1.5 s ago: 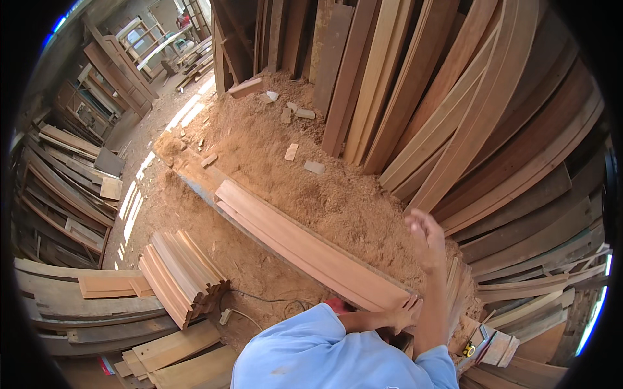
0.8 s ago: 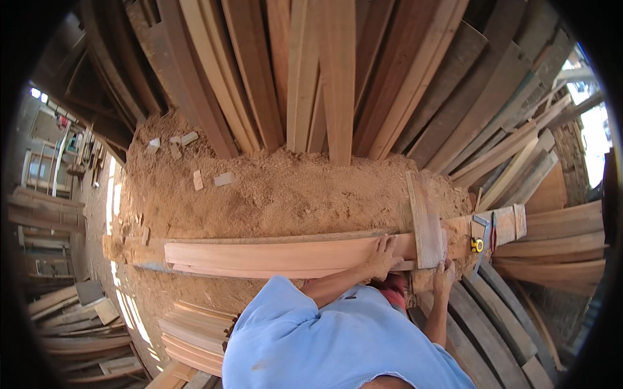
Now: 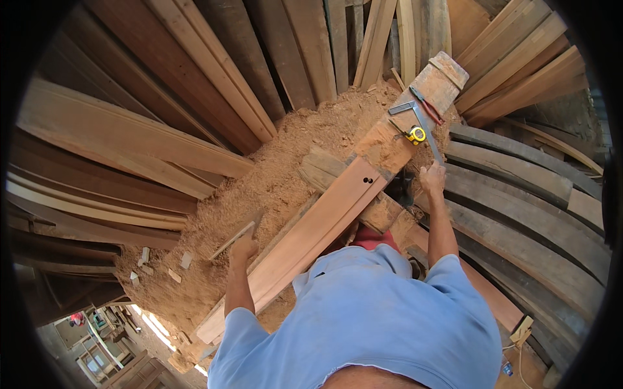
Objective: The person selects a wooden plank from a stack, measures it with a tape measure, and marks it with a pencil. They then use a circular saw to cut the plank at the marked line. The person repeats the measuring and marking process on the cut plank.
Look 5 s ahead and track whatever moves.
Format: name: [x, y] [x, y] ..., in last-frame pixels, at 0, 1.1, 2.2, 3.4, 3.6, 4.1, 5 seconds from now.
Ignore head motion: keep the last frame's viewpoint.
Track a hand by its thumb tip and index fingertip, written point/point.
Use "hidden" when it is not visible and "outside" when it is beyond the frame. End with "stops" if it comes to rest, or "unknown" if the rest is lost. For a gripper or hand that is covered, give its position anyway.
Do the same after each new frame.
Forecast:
long reddish grooved plank with two holes: [300, 243] [337, 208] [327, 211] [327, 211] [327, 211] [334, 213] [327, 220]
metal try square with black handle: [422, 122] [422, 104] [376, 165] [381, 143] [392, 168] [397, 163] [368, 162]
left hand: [250, 246]/[252, 227] [362, 167]/[352, 164] [340, 167]/[341, 169] [341, 155]/[342, 155] [363, 186]/[366, 175] [348, 194]/[337, 172] [338, 193]/[328, 179]
right hand: [421, 169]/[433, 160] [425, 141]/[428, 145] [411, 179]/[411, 177] [386, 182]/[387, 178] [366, 191]/[372, 174] [394, 198]/[393, 194] [375, 193]/[375, 191]

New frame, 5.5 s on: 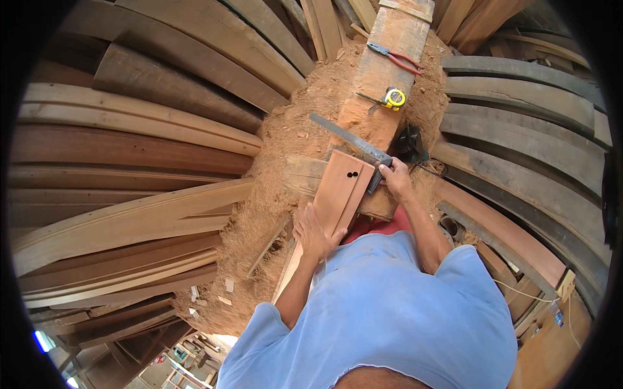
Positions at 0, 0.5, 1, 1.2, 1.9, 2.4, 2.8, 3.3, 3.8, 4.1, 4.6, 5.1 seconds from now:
long reddish grooved plank with two holes: [319, 224] [319, 240] [324, 233] [320, 230] [318, 231] [319, 231] [319, 231] [306, 241] [309, 251] [306, 254] [309, 244] [324, 237]
metal try square with black handle: [360, 144] [360, 156] [389, 163] [408, 135] [335, 146] [335, 146] [336, 146] [343, 139] [343, 145] [340, 146] [339, 131] [339, 122]
left hand: [342, 231]/[309, 204] [342, 251]/[319, 211] [324, 257]/[320, 209] [315, 253]/[319, 209] [314, 246]/[318, 212] unknown
right hand: [380, 166]/[379, 166] [388, 167]/[387, 165] [416, 172]/[414, 173] [433, 166]/[428, 163] [362, 174]/[360, 173] [362, 176]/[360, 173] [362, 174]/[360, 173] [359, 151]/[358, 148] [361, 165]/[365, 159] [357, 162]/[363, 156] [349, 141]/[358, 137] [365, 137]/[368, 126]

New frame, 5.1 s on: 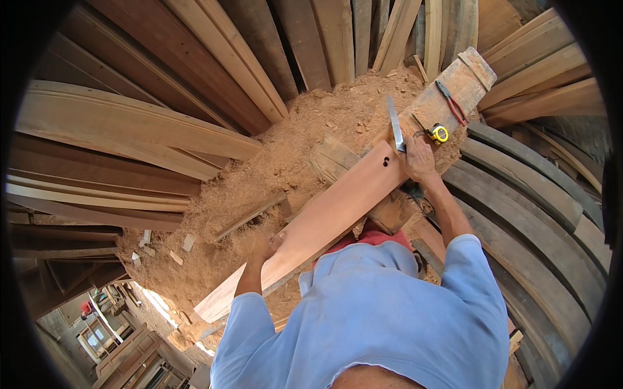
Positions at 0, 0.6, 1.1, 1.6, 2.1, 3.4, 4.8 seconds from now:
long reddish grooved plank with two holes: [307, 229] [299, 239] [280, 257] [254, 268] stops
yellow tape measure: [439, 134] [439, 134] [450, 125] [325, 241] [290, 268] [283, 260] [415, 160]
left hand: [283, 235]/[272, 242] [310, 226]/[287, 216] [319, 217]/[297, 210] [335, 226]/[334, 220] [272, 257]/[271, 254] [249, 276]/[255, 281] [241, 288]/[246, 291]
right hand: [401, 153]/[408, 145] [433, 135]/[440, 119] [445, 123]/[452, 112] [336, 228]/[338, 217] [302, 256]/[293, 241] [289, 253]/[285, 243] [420, 161]/[411, 149]

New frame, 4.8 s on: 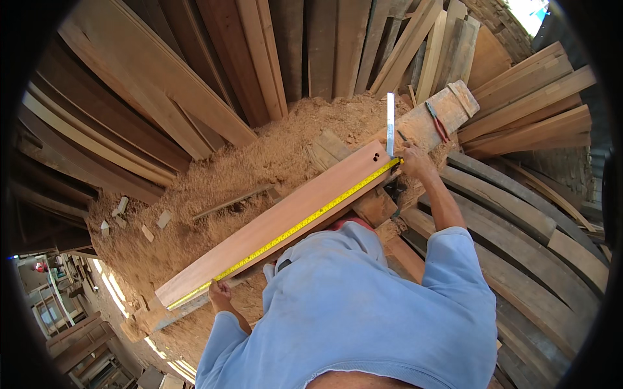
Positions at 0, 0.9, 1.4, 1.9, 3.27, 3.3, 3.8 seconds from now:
yellow tape measure: [401, 160] [399, 162] [323, 195] [314, 207] [391, 206] [391, 204] [391, 187]
left hand: [209, 278]/[214, 282] [216, 272]/[220, 274] [224, 262]/[229, 264] [223, 261]/[229, 264] [255, 266]/[244, 227] stops
right hand: [405, 165]/[398, 155] [398, 164]/[396, 155] [328, 197]/[322, 188] [322, 206]/[317, 197] [391, 195]/[387, 194] [392, 192]/[388, 191] [391, 168]/[388, 168]

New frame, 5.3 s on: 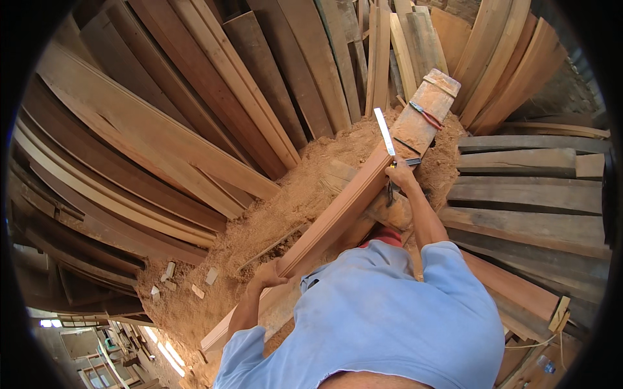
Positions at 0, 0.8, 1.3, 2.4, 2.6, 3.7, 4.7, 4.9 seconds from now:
long reddish grooved plank with two holes: [307, 248] [315, 248] [321, 248] [328, 238] [328, 237] [347, 240] stops
metal try square with black handle: [387, 139] [387, 139] [387, 139] [387, 139] [388, 138] [378, 157] [402, 145] [400, 160]
yellow tape measure: [393, 167] hidden hidden [417, 132] stops
dark pencil: [407, 146] [407, 146] [407, 146] [412, 148] hidden hidden hidden [380, 174]
left hand: [287, 283]/[282, 262] [294, 257]/[287, 263] [312, 252]/[290, 238] [350, 213]/[331, 200] [340, 227]/[326, 217] [349, 252]/[339, 231] [382, 173]/[383, 169] [369, 174]/[373, 176]
right hand: [388, 170]/[390, 158] [383, 179]/[390, 164] [411, 139]/[418, 127] [412, 158]/[415, 156] [407, 171]/[408, 167] [395, 195]/[393, 195] [383, 180]/[391, 175] [371, 184]/[379, 180]

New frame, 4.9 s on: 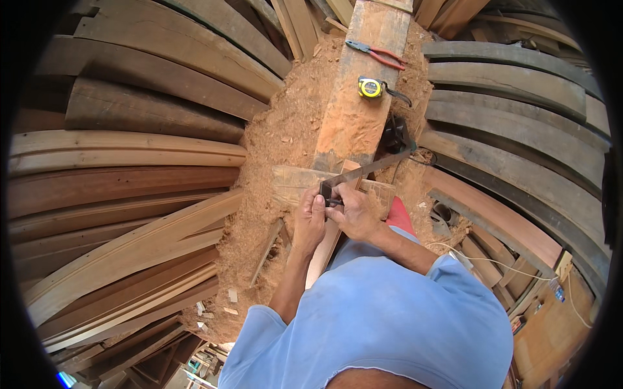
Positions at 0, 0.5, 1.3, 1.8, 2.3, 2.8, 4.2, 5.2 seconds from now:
long reddish grooved plank with two holes: [326, 243] [326, 243] [326, 243] [326, 243] [324, 246] [310, 252] [288, 273] [294, 286]
metal try square with black handle: [355, 173] [378, 169] [377, 170] [378, 171] [409, 154] [395, 139] [345, 109] [345, 109]
dark pencil: [335, 201] [349, 204] [350, 203] hidden hidden hidden hidden hidden
left hand: [322, 196]/[328, 189] [337, 167]/[338, 169] [340, 169]/[341, 173] [350, 199]/[349, 191] [316, 283]/[296, 268] [310, 281]/[294, 266] [300, 246]/[287, 235] [315, 263]/[290, 262]
right hand: [329, 210]/[337, 198] [340, 208]/[355, 203] [340, 207]/[356, 204] [341, 202]/[345, 190] [378, 169]/[384, 167] [370, 157]/[376, 155] [340, 148]/[340, 133] [346, 113]/[358, 103]

